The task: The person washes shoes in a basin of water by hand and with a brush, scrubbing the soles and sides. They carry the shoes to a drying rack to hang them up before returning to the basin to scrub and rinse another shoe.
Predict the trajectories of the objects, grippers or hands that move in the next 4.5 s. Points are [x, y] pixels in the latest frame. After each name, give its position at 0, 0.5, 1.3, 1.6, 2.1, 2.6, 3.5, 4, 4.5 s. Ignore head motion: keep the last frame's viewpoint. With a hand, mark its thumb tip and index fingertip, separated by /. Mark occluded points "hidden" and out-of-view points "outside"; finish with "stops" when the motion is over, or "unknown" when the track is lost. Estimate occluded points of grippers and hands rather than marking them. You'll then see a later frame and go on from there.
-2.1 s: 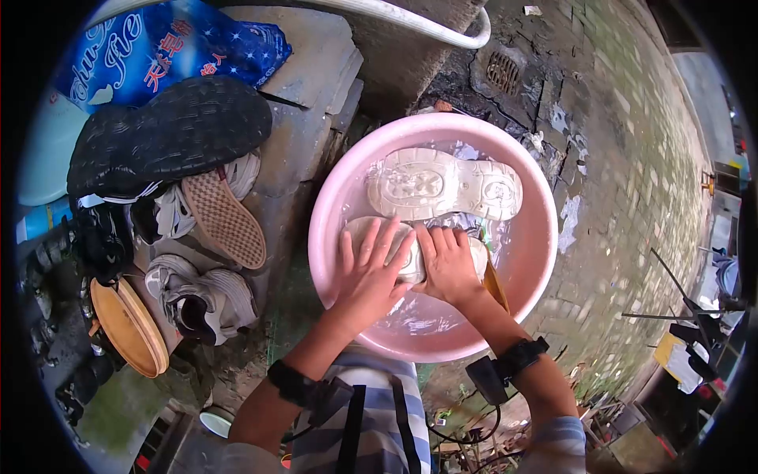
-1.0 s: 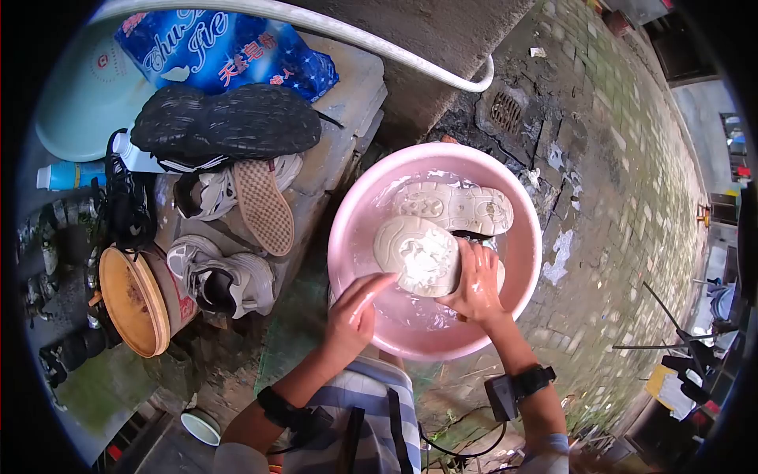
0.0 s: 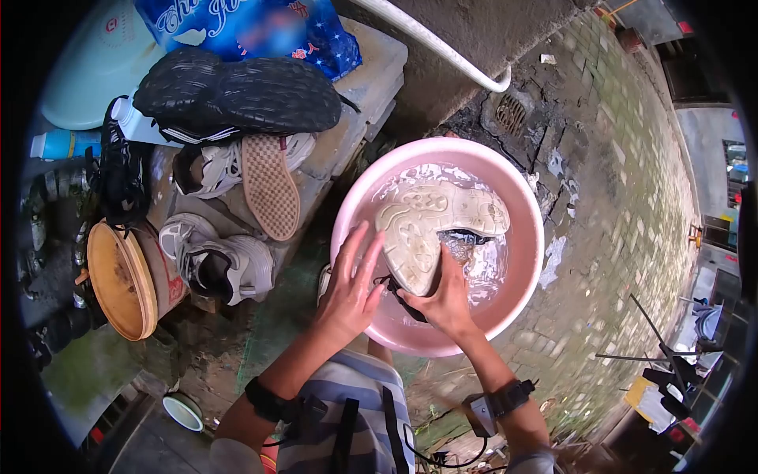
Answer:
black sneaker with white sole: [415, 255] [414, 261] [424, 257] [465, 258] [482, 255] [475, 233] [488, 265] [454, 262] [465, 267]
left hand: [379, 285]/[378, 231] [401, 281]/[410, 241] [389, 272]/[378, 224] [381, 274]/[372, 239] [413, 298]/[419, 270] [404, 298]/[403, 273] [427, 332]/[418, 310] [374, 350]/[369, 336] [343, 357]/[340, 343]
right hand: [404, 296]/[446, 244] [405, 289]/[425, 252] [416, 299]/[459, 257] [442, 300]/[521, 270] [482, 284]/[553, 268] [469, 252]/[534, 237] [482, 287]/[541, 237] [474, 290]/[516, 243] [472, 288]/[527, 239]

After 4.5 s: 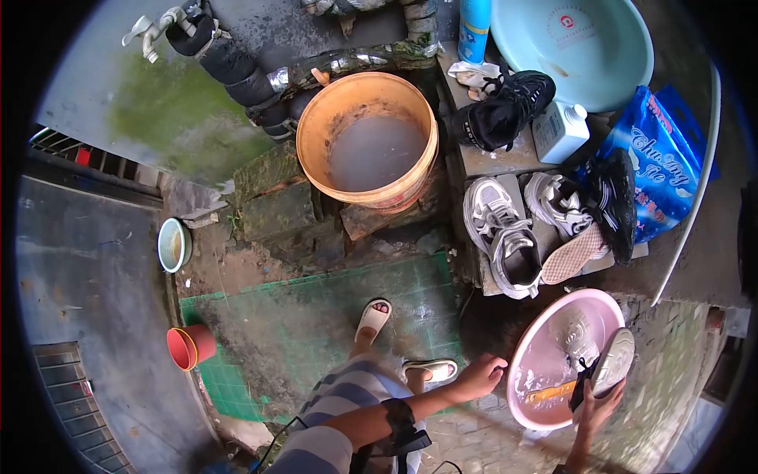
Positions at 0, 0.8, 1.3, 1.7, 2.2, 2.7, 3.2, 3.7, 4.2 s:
black sneaker with white sole: [606, 369] [553, 337] [220, 187] [258, 188] [277, 199] stops
black sneaker with white sole: [576, 334] [576, 334] [576, 334] [576, 334] [575, 332] [562, 342] [559, 340] [558, 337] [572, 348]
wooden scrub brush with green bristles: [553, 391] [553, 391] [553, 391] [553, 391] [553, 391] [553, 391] [553, 391] [569, 377] [582, 373]
left hand: [501, 373]/[506, 363] [416, 405]/[462, 364] [221, 239]/[214, 230] [248, 219]/[242, 211] [417, 306]/[426, 289] [556, 357]/[546, 350] [552, 340]/[549, 333] [549, 335]/[543, 329] [548, 370]/[558, 355]
right hand: [589, 384]/[629, 375] [582, 374]/[557, 336] [299, 232]/[303, 232] [446, 353]/[442, 341] [567, 351]/[595, 326] [568, 345]/[573, 348] [549, 395]/[550, 396] [554, 385]/[573, 381] [564, 382]/[576, 370]

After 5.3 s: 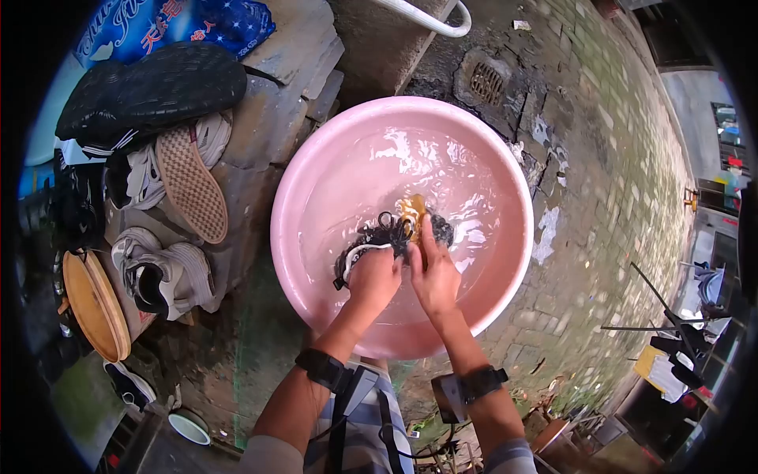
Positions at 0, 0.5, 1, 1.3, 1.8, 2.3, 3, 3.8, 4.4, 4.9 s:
black sneaker with white sole: [391, 243] [387, 239] [392, 245] [416, 254] [390, 249] [394, 237] [378, 233] [380, 239] [379, 218] [404, 228]
wooden scrub brush with green bristles: [416, 225] [428, 217] [400, 207] [400, 257] [452, 197] [387, 264] [450, 177] [402, 230] [435, 213] [413, 214]
left hand: [399, 262]/[388, 263] [397, 257]/[396, 255] [377, 251]/[395, 251] [364, 247]/[387, 243] [355, 236]/[378, 232] [353, 229]/[379, 230] [355, 227]/[376, 227] [329, 216]/[373, 215] [372, 249]/[378, 234] [389, 240]/[379, 238]
right hand: [412, 248]/[430, 216] [430, 239]/[436, 208] [404, 226]/[412, 196] [404, 279]/[406, 244] [447, 218]/[455, 193] [389, 289]/[399, 248] [448, 195]/[464, 167] [407, 255]/[419, 219] [432, 225]/[447, 199] [414, 237]/[428, 203]

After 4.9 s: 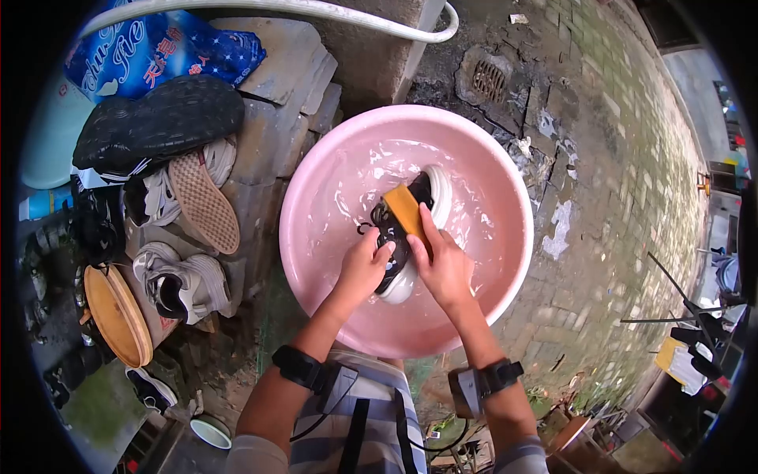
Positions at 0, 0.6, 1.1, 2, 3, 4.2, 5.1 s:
black sneaker with white sole: [406, 231] [417, 232] [459, 235] [321, 234] [368, 237] [380, 253] [398, 243]
wooden scrub brush with green bristles: [409, 218] [399, 239] [463, 289] [434, 213] [434, 198] [357, 207] [396, 180]
left hand: [392, 244]/[382, 242] [420, 297]/[425, 290] [442, 277]/[467, 263] [274, 258]/[287, 241] [340, 268]/[346, 257] [346, 227]/[364, 219] [426, 301]/[428, 283]
right hand: [412, 239]/[424, 206] [400, 260]/[410, 225] [465, 326]/[487, 285] [425, 226]/[438, 213] [431, 198]/[443, 183] [362, 223]/[359, 189] [392, 196]/[402, 169]

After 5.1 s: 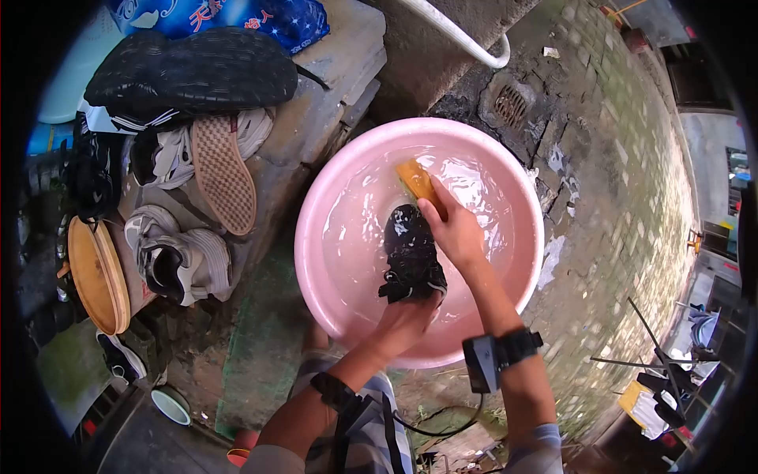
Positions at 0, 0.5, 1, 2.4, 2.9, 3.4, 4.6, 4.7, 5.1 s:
black sneaker with white sole: [411, 252] [410, 253] [397, 246] [408, 257] [408, 251] [403, 248] [511, 262] [485, 261] [396, 247]
wooden scrub brush with green bristles: [424, 191] [417, 185] [454, 251] [464, 224] stops
left hand: [429, 314]/[434, 297] [421, 302]/[428, 294] [415, 285]/[402, 299] [403, 284]/[396, 285] [393, 279]/[420, 230] [395, 258]/[413, 236] [362, 279]/[341, 240] [360, 280]/[339, 243] [383, 280]/[384, 222]
right hand: [421, 207]/[433, 182] [420, 202]/[431, 181] [455, 255]/[458, 243] [401, 267]/[433, 225] [403, 288]/[439, 234] [415, 281]/[431, 246] [487, 322]/[564, 262] [468, 318]/[537, 261] [398, 282]/[441, 238]

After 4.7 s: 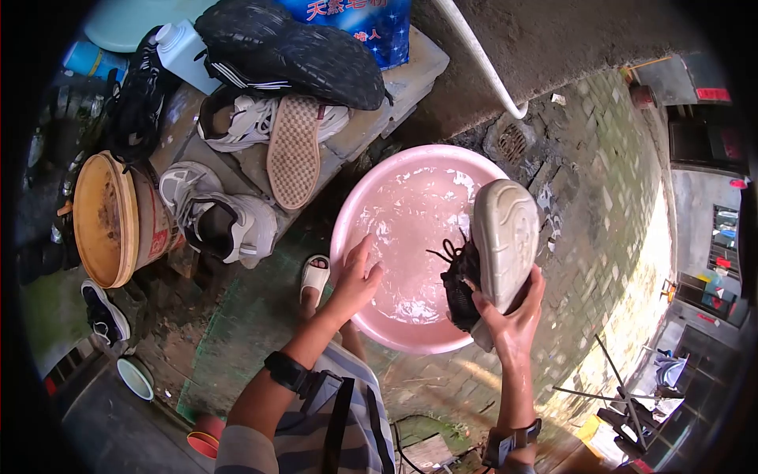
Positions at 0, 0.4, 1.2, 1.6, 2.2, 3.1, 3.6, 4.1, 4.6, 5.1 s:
black sneaker with white sole: [104, 314] [104, 314] [104, 314] [104, 314] [104, 314] [104, 314] [101, 312] [111, 310] [86, 351] [484, 319]
black sneaker with white sole: [494, 258] [417, 244] [411, 253] [433, 236] [513, 241] [500, 243] [473, 245] [444, 264] [480, 264] [547, 288]
left hand: [382, 267]/[367, 234] [406, 268]/[420, 220] [411, 270]/[420, 242] [412, 271]/[428, 227] [418, 293]/[412, 260] [271, 322]/[256, 300] [110, 341]/[98, 340] [113, 330]/[109, 330] [94, 411]/[88, 399] outside/[412, 458]
right hand: [479, 297]/[529, 263] [409, 275]/[450, 245] [406, 284]/[429, 261] [419, 271]/[466, 247] [491, 285]/[557, 252] [483, 270]/[543, 245] [451, 260]/[515, 246] [424, 282]/[485, 268] [456, 284]/[520, 275] [533, 309]/[561, 293]

